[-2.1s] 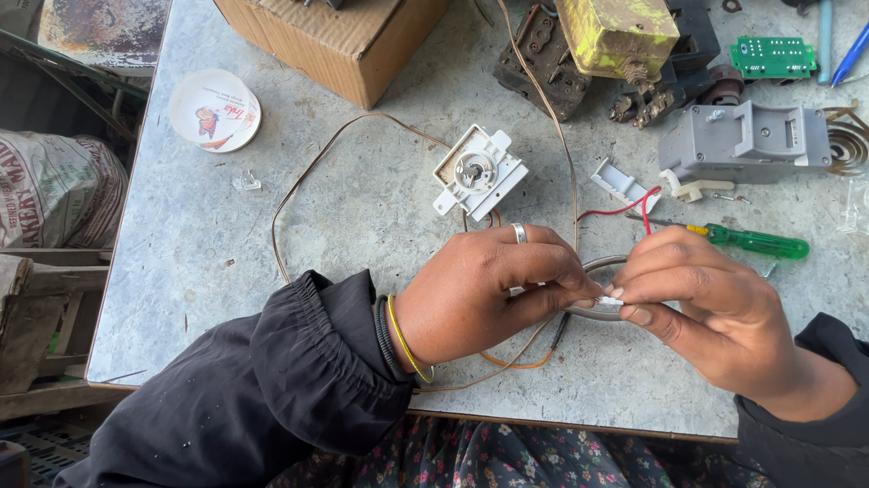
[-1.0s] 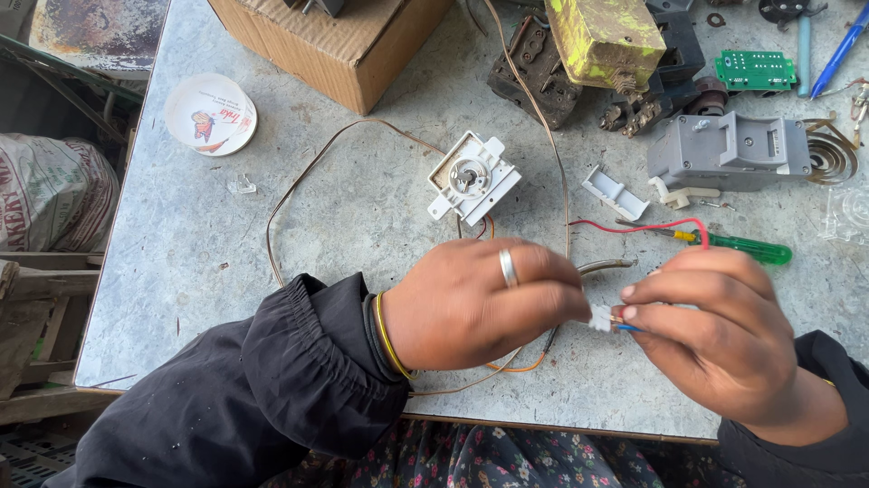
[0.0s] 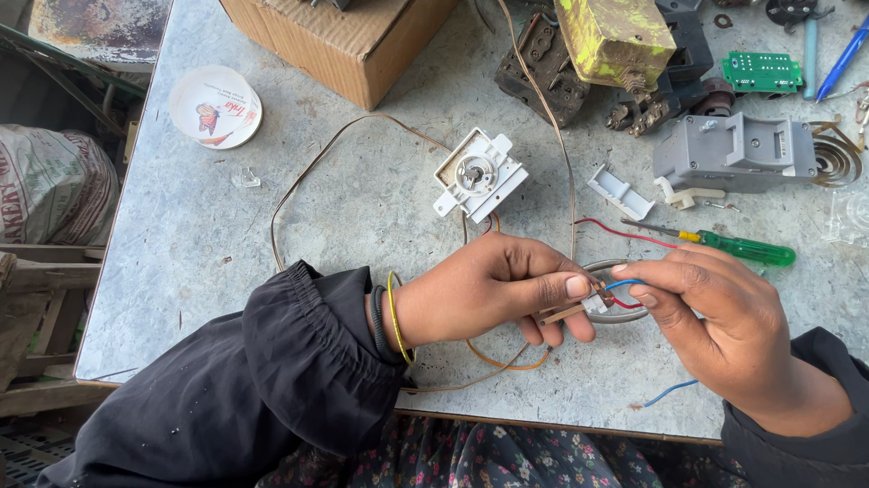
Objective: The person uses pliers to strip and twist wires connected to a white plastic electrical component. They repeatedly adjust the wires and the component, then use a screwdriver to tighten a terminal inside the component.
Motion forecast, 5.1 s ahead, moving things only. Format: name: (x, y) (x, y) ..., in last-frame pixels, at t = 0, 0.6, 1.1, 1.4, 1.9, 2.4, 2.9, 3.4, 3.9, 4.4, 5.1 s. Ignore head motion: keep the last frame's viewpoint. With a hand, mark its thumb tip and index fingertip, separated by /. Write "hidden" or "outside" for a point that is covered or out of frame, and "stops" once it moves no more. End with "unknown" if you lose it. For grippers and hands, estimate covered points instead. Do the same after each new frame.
small white connector with red and blue wires: (595, 301) (597, 294) (598, 251) outside outside (589, 264) (569, 290) (593, 320) (603, 300) (550, 197) (560, 215)
metal long-nose pliers: (600, 316) (600, 316) (600, 316) (600, 316) (600, 316) (600, 316) (600, 316) (600, 316) (600, 316) (600, 316) (522, 338)
left hand: (576, 282)/(592, 299) (569, 276)/(588, 305) (561, 248)/(586, 239) (547, 226)/(574, 213) (551, 232)/(576, 220) (565, 342)/(584, 216) (574, 311)/(588, 286) (587, 339)/(581, 332) (597, 322)/(601, 311) (532, 199)/(558, 204) (545, 228)/(559, 202)
right hand: (635, 294)/(630, 269) (634, 283)/(627, 261) (639, 290)/(646, 264) outside outside (637, 305)/(636, 283) (707, 288)/(697, 315) (714, 270)/(703, 319) (787, 289)/(752, 321) (626, 318)/(601, 287) (602, 318)/(576, 284)

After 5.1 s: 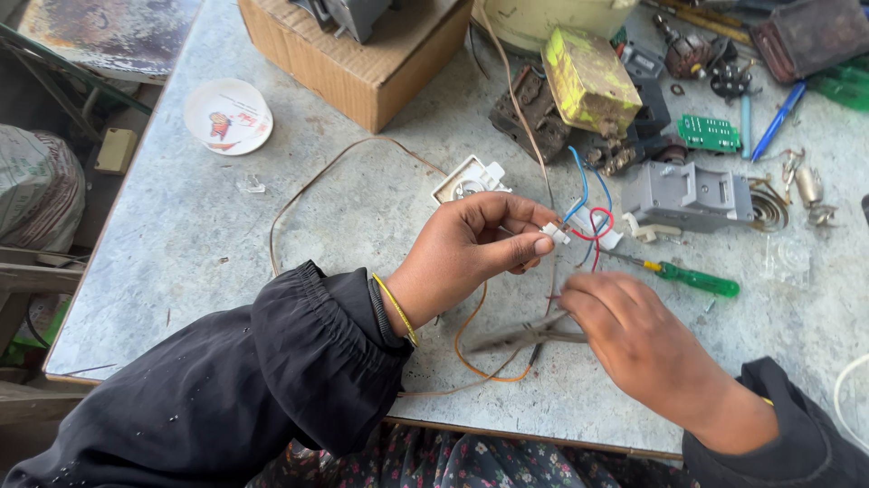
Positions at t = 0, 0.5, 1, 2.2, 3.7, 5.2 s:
small white connector with red and blue wires: (555, 235) (539, 198) (544, 218) (563, 269) (561, 275) (581, 307)
metal long-nose pliers: (530, 333) (592, 256) (583, 257) (589, 278) (593, 275) (605, 312)
left hand: (543, 244)/(553, 224) (517, 209)/(530, 179) (532, 227)/(546, 202) (557, 285)/(548, 265) (556, 292)/(544, 281) (555, 317)/(564, 286)
right hand: (584, 331)/(565, 297) (622, 295)/(609, 273) (612, 291)/(597, 272) (543, 363)/(592, 262) (574, 343)/(600, 267) (606, 359)/(587, 370)

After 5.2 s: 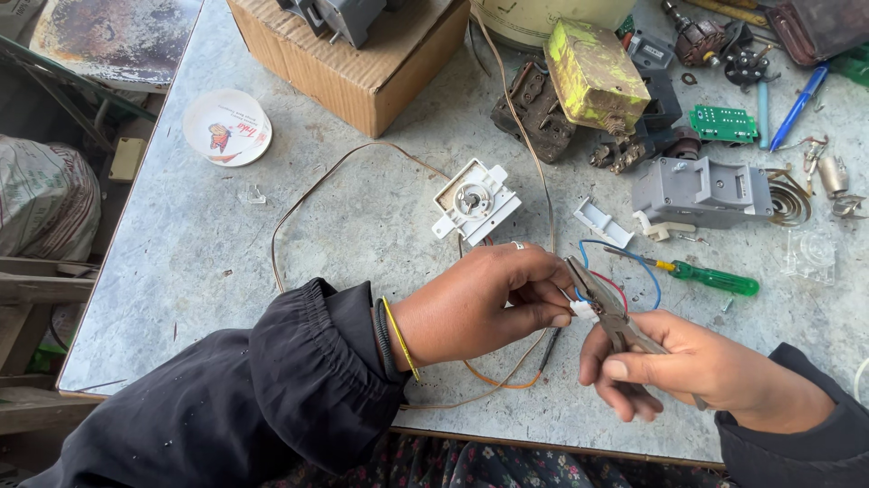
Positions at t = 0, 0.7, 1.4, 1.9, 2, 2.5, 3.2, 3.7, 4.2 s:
small white connector with red and blue wires: (584, 310) (582, 279) (576, 272) (568, 264) (573, 272) (575, 281) (552, 249) (562, 247) (567, 267)
metal long-nose pliers: (610, 316) (620, 289) (618, 287) (624, 285) (633, 281) (646, 292) (638, 268) (630, 269) (606, 293)
left hand: (557, 321)/(566, 289) (563, 297)/(580, 260) (559, 288)/(571, 259) (556, 282)/(565, 249) (554, 290)/(567, 249) (575, 301)/(576, 265) (558, 269)/(575, 218) (555, 257)/(572, 209) (567, 285)/(590, 199)
right hand: (613, 363)/(594, 374) (639, 352)/(590, 295) (671, 315)/(582, 309) (627, 343)/(601, 300) (632, 321)/(608, 290) (605, 323)/(604, 287) (629, 330)/(620, 273) (649, 317)/(612, 271) (622, 371)/(597, 297)

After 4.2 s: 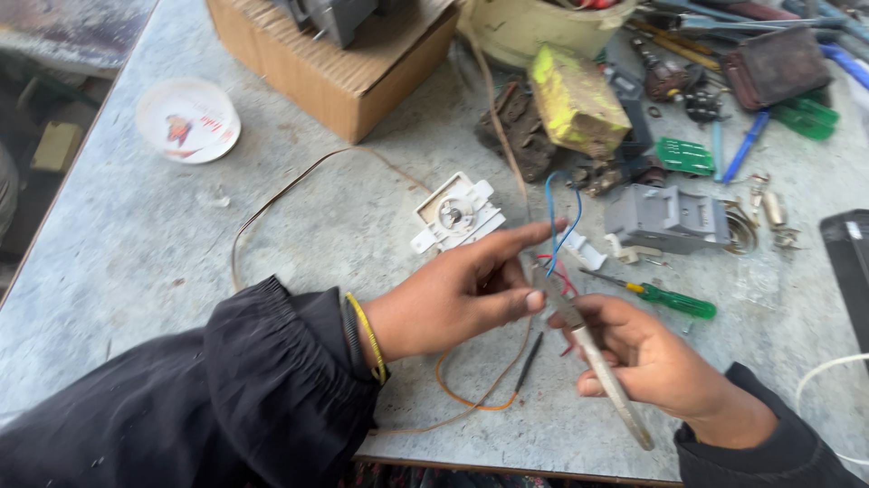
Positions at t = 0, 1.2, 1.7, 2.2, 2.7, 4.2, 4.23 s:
small white connector with red and blue wires: (542, 289) (542, 304) (547, 310) (557, 297) (546, 287) (557, 312) (557, 314)
metal long-nose pliers: (568, 314) (556, 322) (563, 315) (585, 310) (572, 298) (565, 316) (565, 317)
left hand: (542, 306)/(564, 224) (535, 309)/(554, 249) (543, 324)/(567, 263) (547, 313)/(543, 310) (544, 303)/(535, 306) (558, 332)/(543, 308) (560, 333)/(546, 303)
right hand: (581, 391)/(559, 318) (564, 380)/(546, 349) (572, 348)/(561, 296) (573, 335)/(578, 312) (567, 337)/(547, 292) (564, 342)/(566, 314) (564, 343)/(566, 315)

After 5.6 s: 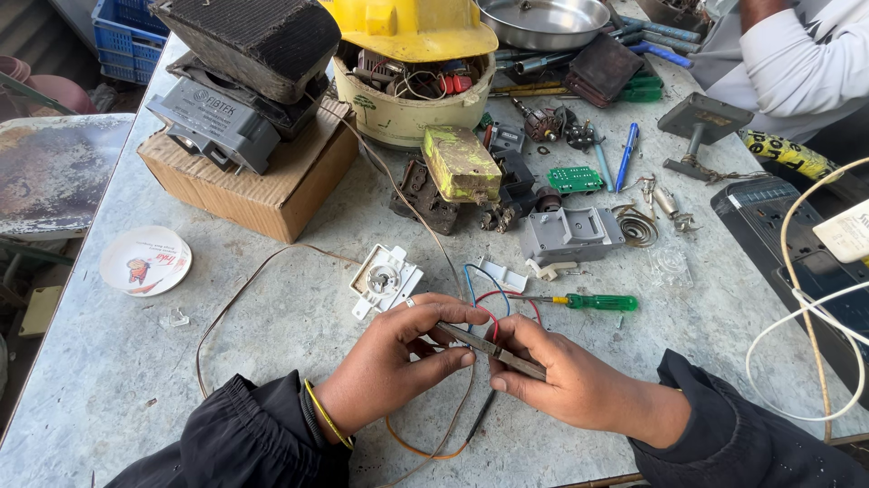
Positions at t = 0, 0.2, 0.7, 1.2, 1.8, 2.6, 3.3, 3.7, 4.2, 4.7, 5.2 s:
small white connector with red and blue wires: (468, 347) (470, 348) (458, 334) (453, 329) (453, 348) (459, 352) (473, 364) (470, 349) (457, 341) (460, 335) (468, 343)
metal long-nose pliers: (490, 350) (490, 348) (481, 337) (476, 335) (483, 343) (480, 350) (491, 357) (489, 344) (480, 345) (483, 339) (488, 350)
left hand: (468, 361)/(481, 320) (470, 358)/(480, 314) (465, 347)/(473, 300) (458, 342)/(478, 303) (454, 362)/(468, 321) (462, 366)/(453, 364) (478, 385)/(454, 372) (475, 368)/(489, 330) (463, 358)/(479, 318) stops
right hand: (495, 385)/(490, 349) (498, 382)/(494, 346) (505, 369)/(501, 358) (512, 365)/(497, 348) (526, 387)/(494, 343) (518, 375)/(488, 356) (504, 404)/(498, 397) (501, 382)/(499, 377) (506, 374)/(487, 339) (508, 371)/(502, 351) (515, 372)/(483, 374)

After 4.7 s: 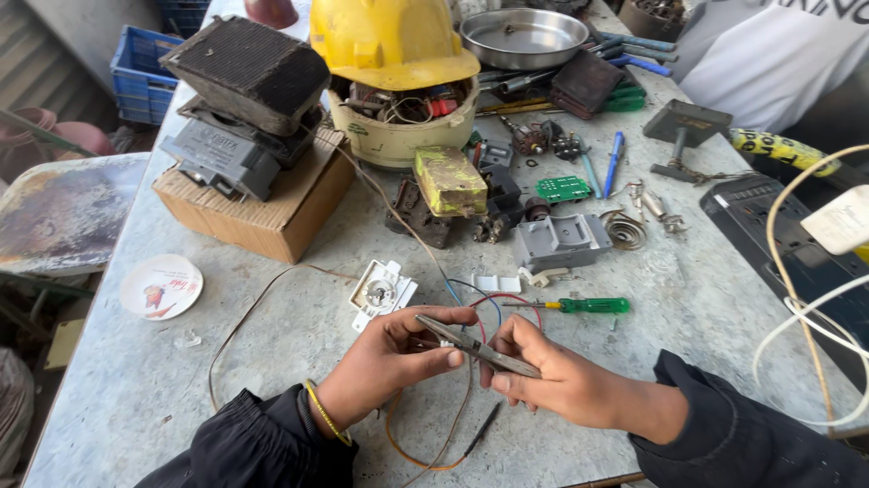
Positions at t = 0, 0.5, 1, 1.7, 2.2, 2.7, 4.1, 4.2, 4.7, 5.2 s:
small white connector with red and blue wires: (449, 344) (457, 351) (464, 356) (472, 392) outside outside (438, 330) (435, 326) (428, 316) (429, 314)
metal long-nose pliers: (472, 347) (475, 357) (480, 359) (484, 334) (468, 371) outside (451, 339) (449, 341) (447, 337) (439, 338)
left hand: (457, 358)/(472, 317) (455, 362)/(469, 323) (464, 371)/(473, 330) (422, 325)/(405, 249) outside outside/(525, 451) (431, 342)/(432, 333) (428, 336)/(429, 328) (417, 321)/(420, 318) (420, 321)/(421, 316)
right hand: (499, 377)/(495, 358) (504, 377)/(476, 381) (505, 367)/(501, 400) (493, 360)/(512, 348) (563, 429)/(575, 355) (558, 463)/(553, 359) (489, 339)/(461, 334) (485, 352)/(456, 338) (474, 352)/(446, 338) (465, 398)/(433, 324)

